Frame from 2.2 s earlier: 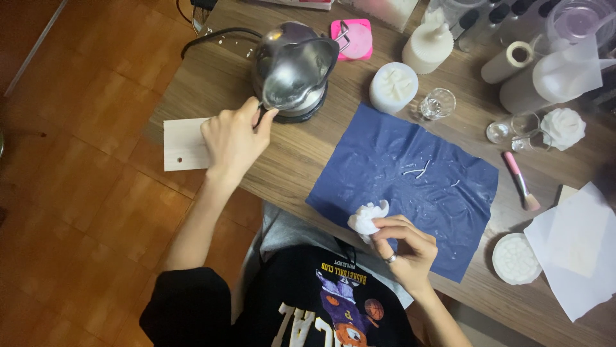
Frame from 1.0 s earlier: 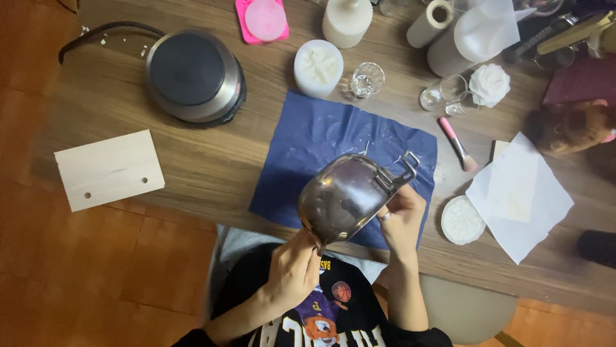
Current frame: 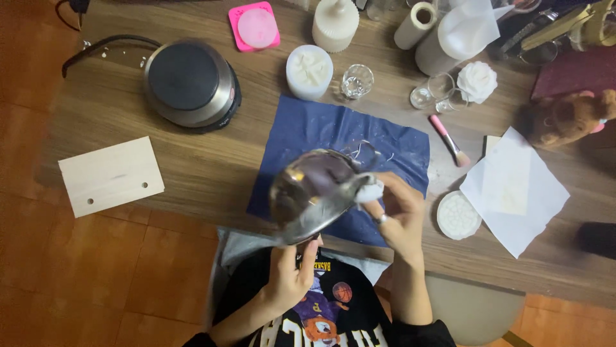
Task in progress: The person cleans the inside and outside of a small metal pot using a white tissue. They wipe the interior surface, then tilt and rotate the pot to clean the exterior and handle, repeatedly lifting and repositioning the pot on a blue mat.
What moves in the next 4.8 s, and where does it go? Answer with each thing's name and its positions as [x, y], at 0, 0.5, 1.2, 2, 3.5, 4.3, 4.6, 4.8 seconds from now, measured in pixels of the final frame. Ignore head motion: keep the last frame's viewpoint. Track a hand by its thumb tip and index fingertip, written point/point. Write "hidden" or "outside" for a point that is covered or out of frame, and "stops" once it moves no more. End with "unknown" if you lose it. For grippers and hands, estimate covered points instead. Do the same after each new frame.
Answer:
small steel pot with black handle: [316, 196] [316, 205] [304, 206] [295, 188] [314, 188] [317, 183] [299, 187] [315, 191]
crumpled white tissue: [369, 191] [381, 187] [365, 190] [356, 182] [357, 199] [392, 176] [395, 176] [367, 190]
left hand: [315, 244]/[319, 238] [328, 243]/[329, 234] [321, 240]/[317, 226] [311, 235]/[310, 235] [314, 239]/[316, 236] [314, 244]/[320, 238] [304, 248]/[309, 245] [310, 251]/[314, 248]
right hand: [364, 196]/[367, 181] [385, 183]/[372, 181] [357, 188]/[354, 185] [345, 185]/[346, 181] [357, 185]/[365, 189] [412, 170]/[409, 182] [412, 186]/[409, 172] [366, 199]/[371, 178]

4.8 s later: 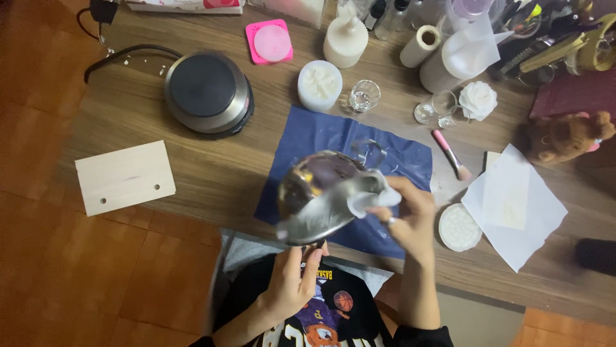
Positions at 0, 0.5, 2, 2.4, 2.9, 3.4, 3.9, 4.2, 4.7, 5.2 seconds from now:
small steel pot with black handle: [324, 196] [333, 195] [204, 72] [204, 71] [204, 70] [204, 72] [205, 72] [202, 74] [314, 179] [320, 193]
crumpled white tissue: [375, 196] [395, 186] [407, 192] [407, 192] [407, 194] [407, 195] [408, 196] [405, 195] [348, 191] [316, 215]
left hand: [318, 254]/[322, 251] [328, 258]/[337, 251] [171, 150]/[183, 142] [167, 148]/[177, 144] [165, 149]/[171, 146] [167, 147]/[171, 142] [165, 147]/[173, 142] [184, 142]/[185, 138] [277, 228]/[284, 207] [278, 233]/[290, 214]
right hand: [374, 204]/[378, 184] [405, 173]/[398, 176] [406, 203]/[422, 194] [408, 204]/[422, 195] [410, 204]/[422, 196] [412, 210]/[423, 198] [411, 208]/[422, 198] [410, 208]/[420, 198] [362, 224]/[355, 198] [328, 212]/[328, 216]

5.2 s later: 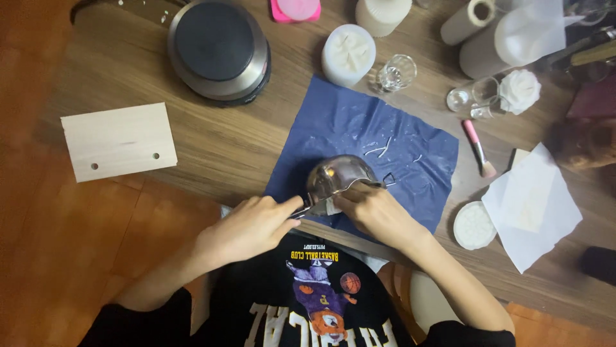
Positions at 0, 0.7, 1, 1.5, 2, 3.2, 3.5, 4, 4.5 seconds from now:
crumpled white tissue: [333, 205] [342, 194] hidden hidden hidden [328, 210] [347, 190] [320, 220] hidden
left hand: [292, 223]/[305, 202] [292, 225]/[289, 217] [292, 226]/[288, 219] [290, 226]/[289, 219] [292, 226]/[285, 218] [291, 226]/[283, 215] [290, 227]/[284, 220] stops
right hand: [346, 203]/[345, 207] [341, 207]/[342, 214] [340, 197]/[338, 198] [339, 194]/[339, 195] [339, 208]/[338, 212] [339, 219]/[342, 220] [351, 205]/[351, 205] [313, 207]/[318, 212] [331, 196]/[332, 199]

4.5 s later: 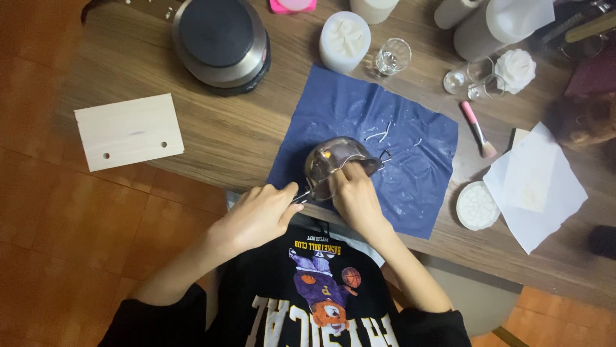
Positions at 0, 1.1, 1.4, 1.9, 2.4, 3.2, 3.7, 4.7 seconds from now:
small steel pot with black handle: [338, 166] [198, 29] [200, 19] [215, 25] [222, 23] stops
crumpled white tissue: hidden [403, 215] [407, 217] [408, 217] [412, 219] [418, 224] stops
left hand: [294, 207]/[292, 199] [178, 106]/[181, 115] [180, 94]/[180, 107] [185, 87]/[189, 103] [191, 84]/[182, 116] [193, 83]/[185, 121] stops
right hand: [334, 178]/[334, 181] [411, 213]/[413, 207] [416, 214]/[418, 207] [416, 214]/[418, 207] [421, 217]/[423, 211] [428, 222]/[429, 217] stops

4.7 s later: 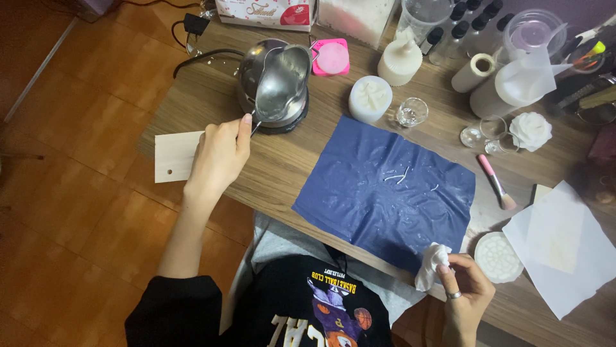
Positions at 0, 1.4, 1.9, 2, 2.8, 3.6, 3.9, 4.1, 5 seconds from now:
small steel pot with black handle: [275, 78] [274, 81] [280, 79] [295, 98] [360, 190] [357, 186] [353, 183] [352, 184] [355, 188]
crumpled white tissue: [432, 265] [425, 263] [428, 264] [431, 262] hidden hidden [344, 219] [345, 217] [352, 204]
left hand: [247, 118]/[238, 148] [246, 121]/[239, 147] [256, 125]/[245, 146] [268, 146]/[258, 166] [329, 227]/[316, 230] [330, 222]/[315, 229] [325, 220]/[309, 225] [326, 220]/[309, 225] [328, 216]/[310, 224]
right hand: [442, 265]/[444, 260] [434, 262]/[436, 257] [437, 263]/[439, 258] [440, 261]/[445, 253] [361, 211]/[363, 216] [360, 208]/[362, 209] [338, 205]/[341, 209] [363, 192]/[360, 192] [360, 205]/[354, 204]

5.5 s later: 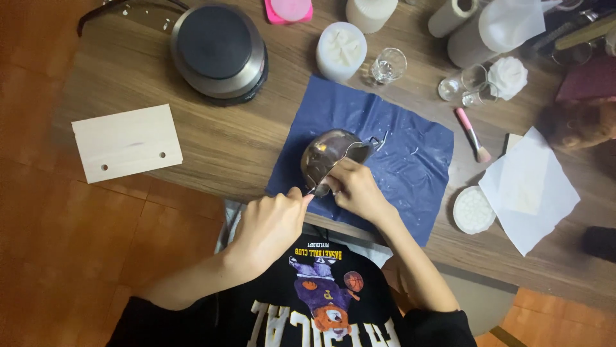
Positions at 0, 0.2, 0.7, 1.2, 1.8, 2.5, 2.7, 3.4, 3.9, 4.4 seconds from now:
small steel pot with black handle: [334, 160] [334, 165] [342, 147] [342, 177] [323, 178] [311, 185] [317, 187] [323, 185] stops
crumpled white tissue: [324, 187] [323, 197] [392, 193] [410, 195] [389, 167] [387, 185] [334, 179] [328, 177] [277, 163] [274, 189]
left hand: [309, 199]/[289, 207] [307, 202]/[287, 210] [290, 213]/[290, 209] [295, 226]/[308, 229] [336, 271]/[346, 257] [272, 188]/[265, 174] [290, 206]/[271, 172] [318, 238]/[269, 170] [297, 220]/[278, 189] [300, 221]/[282, 192]
right hand: [326, 179]/[333, 185] [325, 194]/[328, 199] [407, 183]/[396, 188] [411, 192]/[417, 188] [405, 179]/[405, 174] [393, 199]/[401, 200] [349, 198]/[350, 187] [342, 192]/[343, 189] [284, 176]/[283, 180] [288, 197]/[293, 201]

